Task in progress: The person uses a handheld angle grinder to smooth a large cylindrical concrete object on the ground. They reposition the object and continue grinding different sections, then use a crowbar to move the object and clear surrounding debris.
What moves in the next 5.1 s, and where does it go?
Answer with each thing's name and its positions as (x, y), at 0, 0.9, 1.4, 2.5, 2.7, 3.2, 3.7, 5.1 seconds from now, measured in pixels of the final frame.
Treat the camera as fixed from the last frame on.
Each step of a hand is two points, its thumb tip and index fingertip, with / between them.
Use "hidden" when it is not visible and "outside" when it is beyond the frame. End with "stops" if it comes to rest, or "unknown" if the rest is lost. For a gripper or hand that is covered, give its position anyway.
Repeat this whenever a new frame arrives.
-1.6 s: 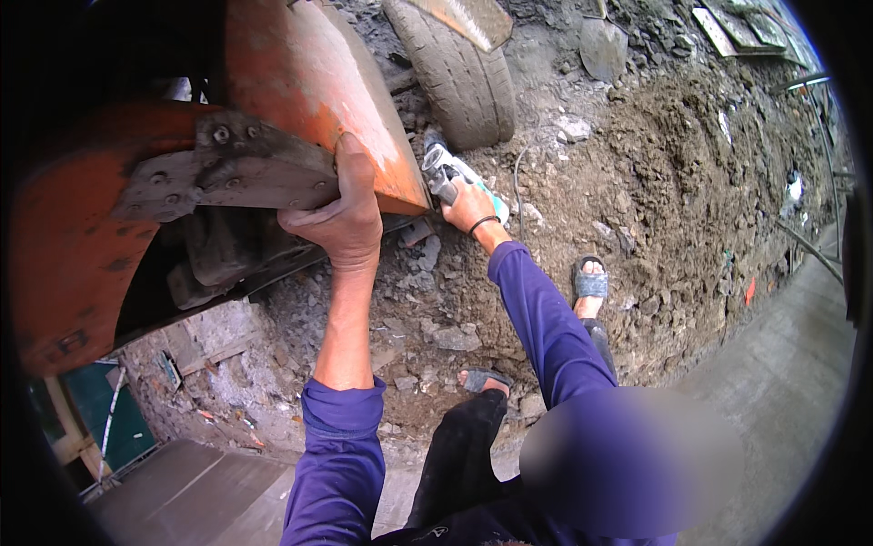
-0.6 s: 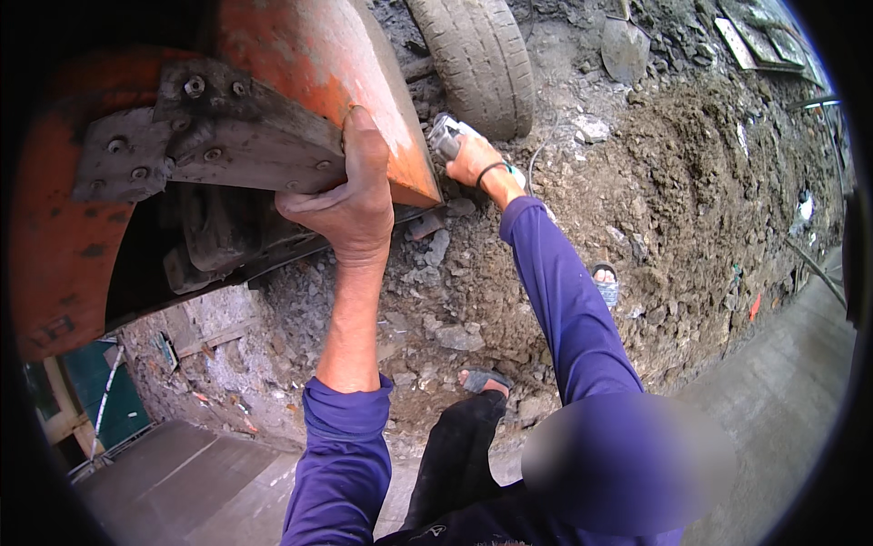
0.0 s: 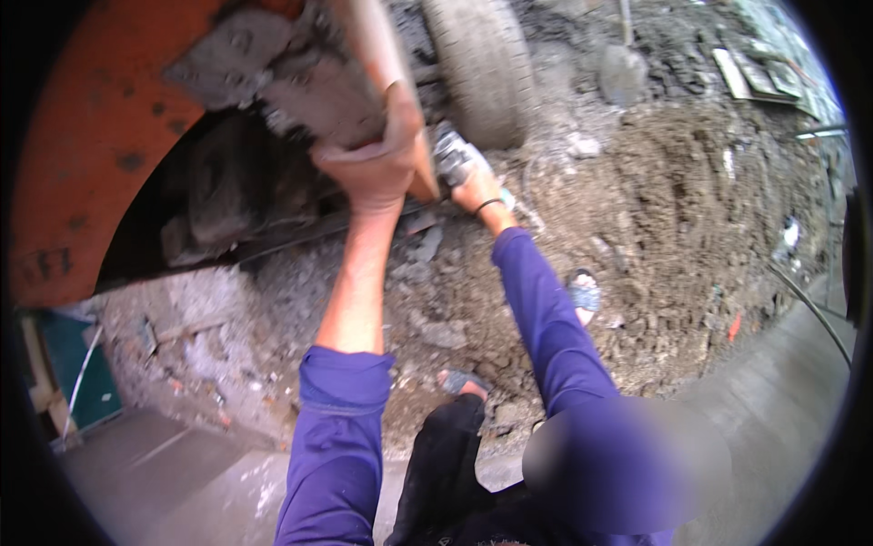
teal and silver demolition hammer: (464, 164) (509, 327) (517, 285) (653, 298) (695, 294) (711, 277) (701, 296) (675, 201)
left hand: (400, 98)/(383, 115) (417, 90)/(404, 99) (411, 97)/(402, 115) (380, 164)/(348, 181) (383, 157)/(346, 164) (364, 181)/(332, 191) (353, 260)/(334, 280) (462, 15)/(435, 18)
right hand: (455, 187)/(459, 174) (508, 385)/(516, 372) (521, 306)/(540, 301) (723, 299)/(722, 287) (749, 258)/(746, 261) (767, 226)/(768, 239) (752, 243)/(751, 253) (703, 139)/(712, 154)

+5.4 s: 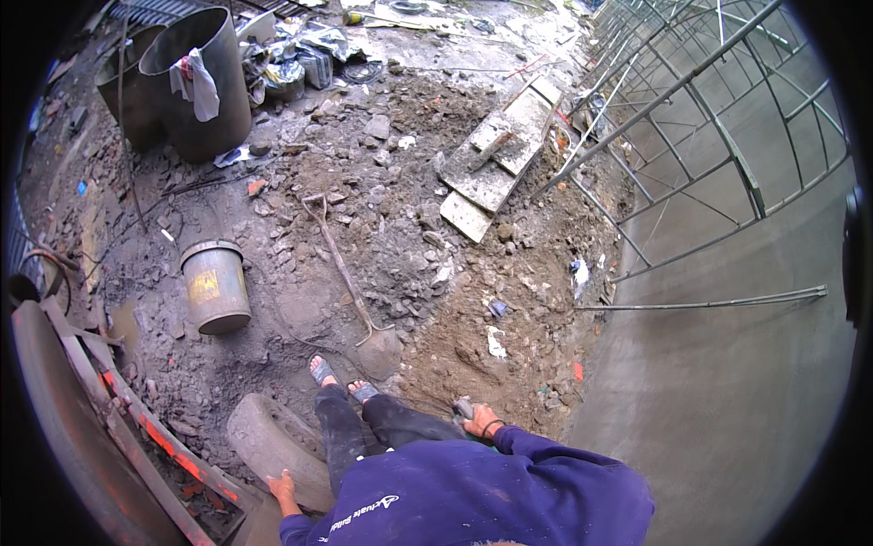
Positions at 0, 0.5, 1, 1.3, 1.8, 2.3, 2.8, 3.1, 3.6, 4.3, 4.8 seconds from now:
teal and silver demolition hammer: (465, 411) (444, 374) (306, 242) (272, 262) stops
black power cord: (307, 341) (261, 321) (269, 316) (290, 326) (290, 326) (290, 326) (290, 326) (290, 326) (290, 326) (319, 249) (321, 242)
left hand: (286, 470)/(267, 475) (296, 463)/(282, 472) (299, 466)/(288, 478) (296, 462)/(287, 480) (291, 456)/(293, 470) (285, 455)/(275, 467) (320, 382)/(308, 388) (355, 382)/(331, 384) (351, 394)/(335, 396) stops
right hand: (462, 421)/(473, 413) (412, 376)/(426, 366) (284, 251)/(293, 237) (278, 326)/(282, 321) (446, 369)/(455, 369) (444, 360)/(452, 361) (421, 337)/(424, 339) (412, 303)/(415, 298) (370, 296)/(372, 283) (326, 217)/(318, 232) (352, 292)/(362, 286)

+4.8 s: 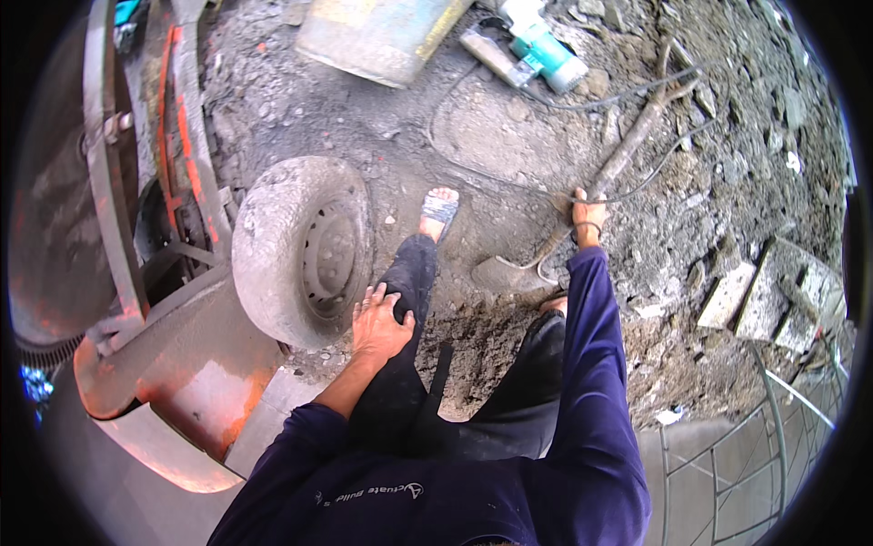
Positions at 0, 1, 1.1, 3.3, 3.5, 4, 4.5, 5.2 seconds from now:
shovel with D-shaped handle: (604, 180) (590, 306) (542, 312) (635, 431) (609, 380) (339, 388) hidden (91, 141)
left hand: (408, 316)/(395, 296) (435, 306)/(417, 284) (433, 306)/(415, 284) (587, 384)/(618, 376) (545, 342)/(566, 334) (347, 246)/(346, 231) outside (227, 86)/(214, 96)
right hand: (579, 189)/(595, 197) (538, 331)/(538, 331) (501, 347)/(501, 347) (694, 507)/(704, 494) unknown

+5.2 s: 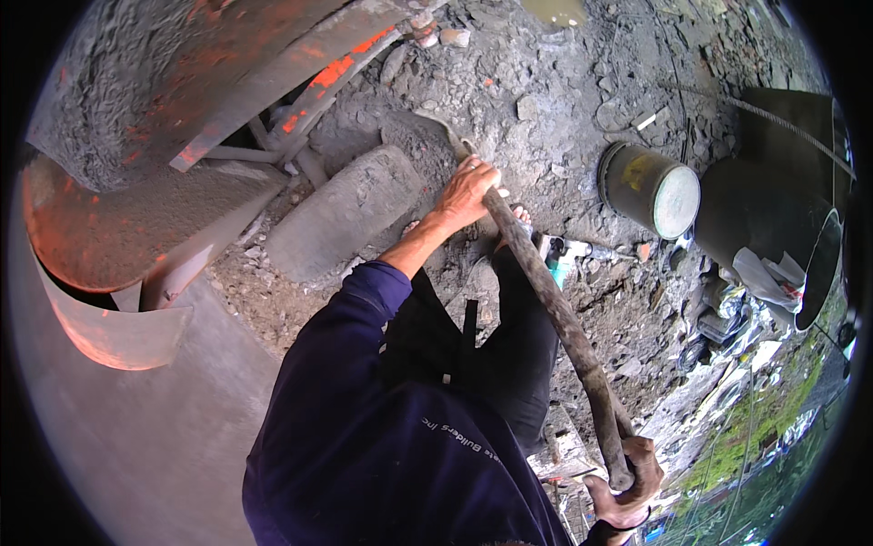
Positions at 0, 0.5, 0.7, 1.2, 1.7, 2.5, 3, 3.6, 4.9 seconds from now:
shovel with D-shaped handle: (525, 253) (390, 160) (368, 158) (446, 218) (428, 227) (470, 198) (430, 284) (439, 313) (486, 366)
left hand: (503, 194)/(494, 184) (414, 137)/(398, 139) (405, 138)/(392, 146) (476, 217)/(468, 202) (488, 217)/(470, 212) (498, 197)/(492, 176) (447, 269)/(450, 260) (440, 292)/(444, 287) (495, 339)/(486, 334)
right hand: (587, 474)/(622, 451) (398, 233)/(427, 215) (347, 208)/(345, 175) (458, 303)/(490, 312) (449, 393)/(501, 403) (488, 238)/(526, 248) (413, 340)/(432, 353) (446, 378)/(450, 390) (492, 463)/(499, 466)

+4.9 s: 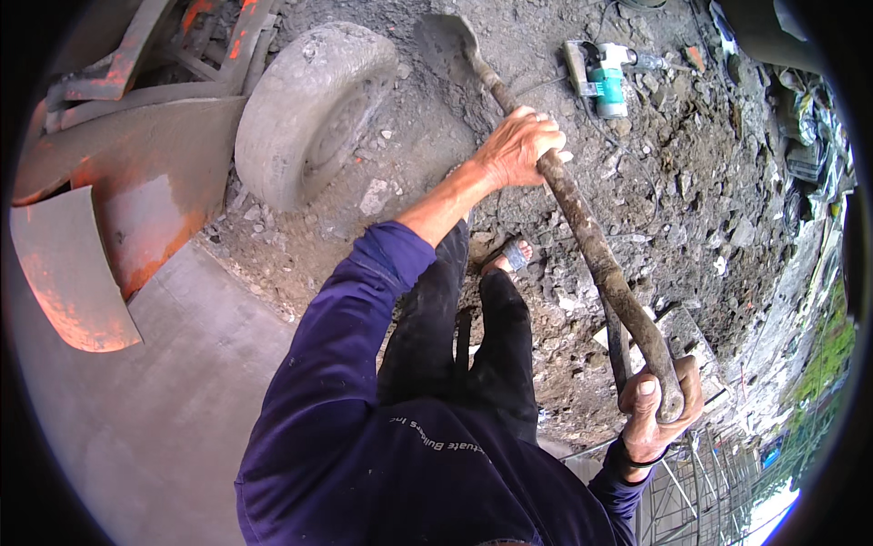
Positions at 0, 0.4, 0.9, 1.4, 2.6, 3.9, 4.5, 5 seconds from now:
shovel with D-shaped handle: (555, 175) (485, 110) (485, 212) (518, 235) (486, 159) (512, 145) (504, 84) (492, 167)
left hand: (559, 160)/(541, 152) (485, 93)/(469, 94) (480, 204)/(471, 198) (527, 214)/(518, 210) (487, 152)/(479, 145) (515, 155)/(513, 148) (503, 101)/(502, 85) (482, 180)/(478, 171)
right hand: (639, 374)/(652, 383) (529, 180)/(554, 182) (543, 285)/(551, 279) (517, 434)/(550, 418) (536, 233)/(550, 252) (629, 177)/(636, 189) (592, 6)/(617, 27) (634, 135)/(637, 165)

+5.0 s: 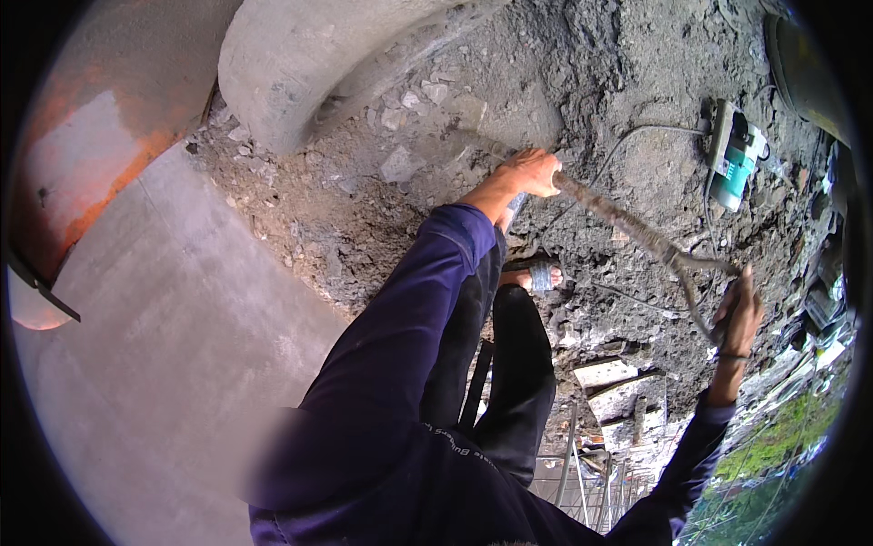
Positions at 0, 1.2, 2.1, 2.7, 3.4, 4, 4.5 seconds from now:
shovel with D-shaped handle: (580, 194) (604, 155) (531, 303) (457, 402) (382, 307) (439, 260) (340, 289)
left hand: (553, 193)/(551, 178) (578, 141)/(579, 131) (510, 271)/(512, 256) (461, 361)/(465, 348) (393, 257)/(372, 241) (433, 211)/(439, 226) (309, 243)/(320, 256)
right hand: (752, 267)/(735, 295) (775, 281)/(758, 308) (689, 470)/(691, 448) outside/(626, 530) (539, 435)/(517, 431) (596, 365)/(583, 402) (484, 375)/(500, 369)

